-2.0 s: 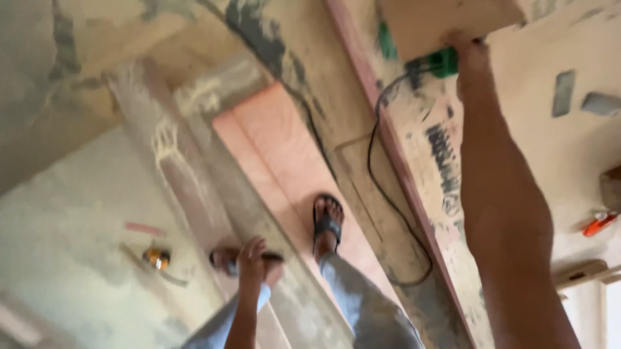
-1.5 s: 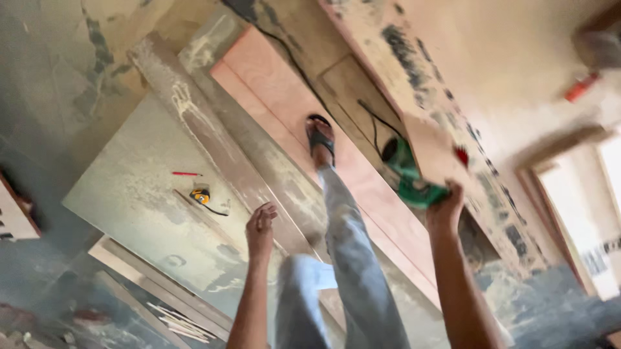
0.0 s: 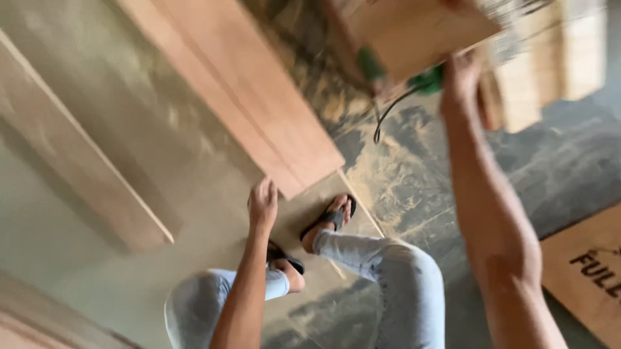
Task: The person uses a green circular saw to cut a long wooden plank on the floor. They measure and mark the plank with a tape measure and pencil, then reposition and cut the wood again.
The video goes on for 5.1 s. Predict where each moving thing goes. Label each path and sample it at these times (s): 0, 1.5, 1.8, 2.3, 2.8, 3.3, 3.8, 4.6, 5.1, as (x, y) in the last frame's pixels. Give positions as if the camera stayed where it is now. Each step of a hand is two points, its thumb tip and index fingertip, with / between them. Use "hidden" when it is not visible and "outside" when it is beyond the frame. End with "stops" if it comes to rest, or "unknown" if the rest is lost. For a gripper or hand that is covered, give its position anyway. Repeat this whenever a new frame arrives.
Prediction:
green circular saw with plywood base: (412, 47) (380, 38) stops
long pinkish plywood plank with a lengthwise cut: (233, 87) (232, 69) (226, 61) (227, 56) (224, 56) (245, 78) (263, 105) (229, 61) (244, 77)
left hand: (275, 185)/(268, 178) (270, 138)/(240, 128) (263, 125)/(232, 114) (261, 119)/(230, 108) (262, 119)/(231, 109) (264, 122)/(235, 113) (267, 125)/(238, 117) (258, 116)/(227, 106) (261, 117)/(230, 108)
right hand: (463, 50)/(457, 53) (301, 118)/(307, 114) (294, 105)/(303, 96) (292, 100)/(300, 90) (291, 100)/(300, 89) (296, 103)/(301, 96) (296, 110)/(302, 100) (289, 98)/(298, 90) (293, 99)/(300, 91)

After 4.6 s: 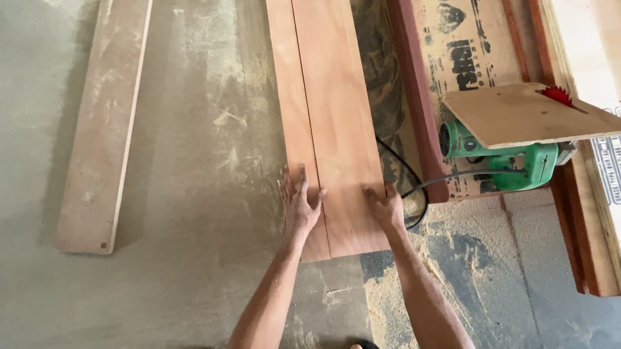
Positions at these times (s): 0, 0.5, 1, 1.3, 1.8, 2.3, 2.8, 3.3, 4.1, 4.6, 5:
long dusty brown plank: (103, 124) (103, 124) (103, 124) (103, 124) (103, 124) (65, 149) (154, 143) (173, 162) (282, 189) (306, 172) (300, 134)
long pinkish plywood plank with a lengthwise cut: (328, 128) (332, 149) (337, 174) (331, 171) (331, 150) (324, 138) (311, 134) (319, 140) (346, 164) stops
left hand: (325, 190)/(302, 165) (327, 194)/(303, 168) (328, 197)/(304, 172) (325, 199)/(300, 174) (189, 206)/(141, 195) (128, 230)/(61, 217) (235, 218)/(173, 209) (234, 241)/(224, 221) (287, 239)/(298, 258) (317, 241)/(284, 236) (336, 211)/(306, 168)
right hand: (367, 187)/(376, 187) (368, 191)/(377, 190) (366, 191)/(375, 190) (363, 194)/(373, 191) (368, 183)/(371, 178) (365, 181)/(367, 176) (347, 175)/(356, 172) (353, 174)/(363, 171) (361, 183)/(368, 180) (362, 185)/(374, 181) (354, 187)/(379, 175)

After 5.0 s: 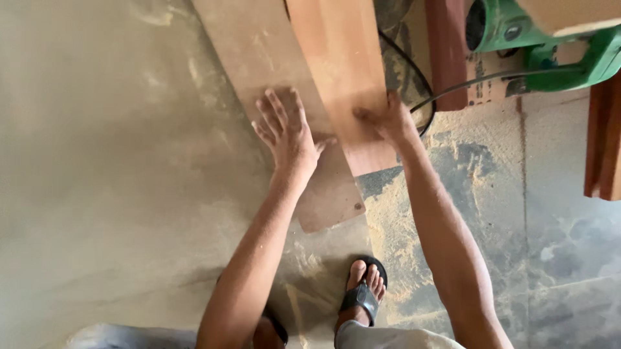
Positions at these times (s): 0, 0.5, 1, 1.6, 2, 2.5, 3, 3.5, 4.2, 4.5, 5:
long dusty brown plank: (277, 102) (273, 96) (257, 65) (230, 14) outside outside outside (276, 34) outside outside outside
left hand: (329, 142)/(289, 88) (331, 144)/(280, 86) (336, 134)/(281, 84) (239, 31)/(201, 28) outside/(201, 11) outside (198, 23)/(186, 35) (321, 83)/(248, 53) (323, 77)/(238, 63) (320, 64)/(236, 45) (307, 56)/(234, 26)
right hand: (353, 109)/(384, 88) (357, 117)/(390, 72) (333, 178)/(356, 160) (313, 173)/(338, 149) (309, 157)/(334, 133) (306, 155)/(334, 134) (308, 157)/(337, 135) (310, 174)/(340, 153) (323, 177)/(332, 179) (321, 171)/(329, 174) (326, 162)/(330, 158)

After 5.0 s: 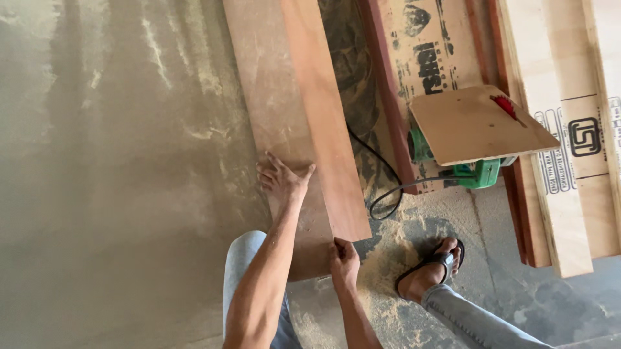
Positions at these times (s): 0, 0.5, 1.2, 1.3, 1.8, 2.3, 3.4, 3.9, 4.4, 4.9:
long dusty brown plank: (281, 131) (286, 138) (299, 186) (301, 188) (304, 194) (303, 197) (298, 192) (296, 191) (299, 195) (304, 199)
left hand: (315, 168)/(265, 152) (307, 171)/(267, 154) (291, 197)/(282, 194) (292, 196)/(285, 194) (293, 197)/(287, 196) (293, 199)/(288, 195) (286, 202)/(274, 189) (286, 203)/(278, 201) (287, 223)/(286, 218) (290, 222)/(290, 218)
right hand: (332, 245)/(335, 241) (335, 246)/(342, 247) (347, 257)/(349, 248) (348, 255)/(350, 246) (348, 257)/(351, 247) (347, 258)/(349, 248) (342, 266)/(347, 264) (342, 263)/(345, 254) (342, 256)/(345, 246) (344, 256)/(346, 247)

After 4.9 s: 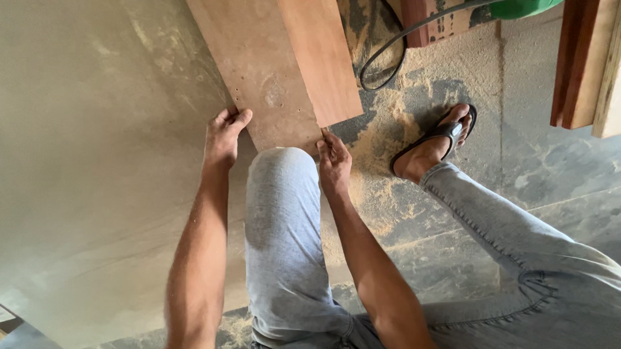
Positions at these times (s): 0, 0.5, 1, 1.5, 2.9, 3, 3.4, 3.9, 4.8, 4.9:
long dusty brown plank: (260, 78) (245, 58) (239, 47) (258, 64) (263, 76) (262, 73) (246, 51) outside hidden hidden
left hand: (248, 111)/(248, 105) (246, 118)/(243, 114) (250, 128)/(249, 129) (251, 116)/(249, 112) (250, 110)/(251, 109) (251, 108)/(251, 108) (251, 120)/(249, 119) (221, 56)/(192, 46) outside outside
right hand: (320, 143)/(322, 132) (319, 145)/(319, 135) (323, 158)/(334, 148) (321, 150)/(363, 112) (318, 145)/(366, 105) (319, 144)/(367, 104) (321, 151)/(362, 108) (303, 86)/(327, 42) outside unknown

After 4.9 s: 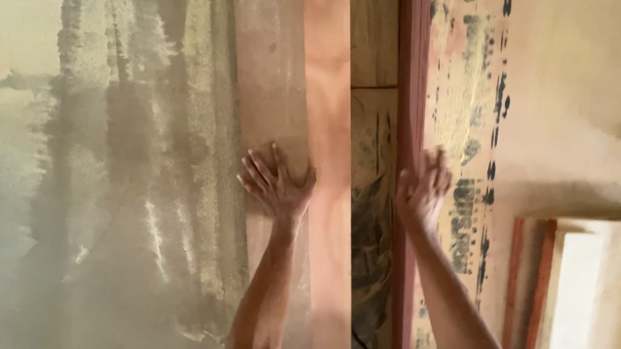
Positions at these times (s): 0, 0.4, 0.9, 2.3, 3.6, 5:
green circular saw with plywood base: outside outside outside outside outside (446, 321)
long dusty brown plank: (275, 150) (262, 123) (260, 116) (262, 102) outside outside
left hand: (314, 171)/(272, 145) (308, 130)/(251, 106) (308, 130)/(251, 104) (304, 121)/(256, 101) unknown
right hand: (400, 174)/(425, 152) (386, 153)/(429, 125) (382, 152)/(428, 124) (383, 154)/(428, 126) outside outside

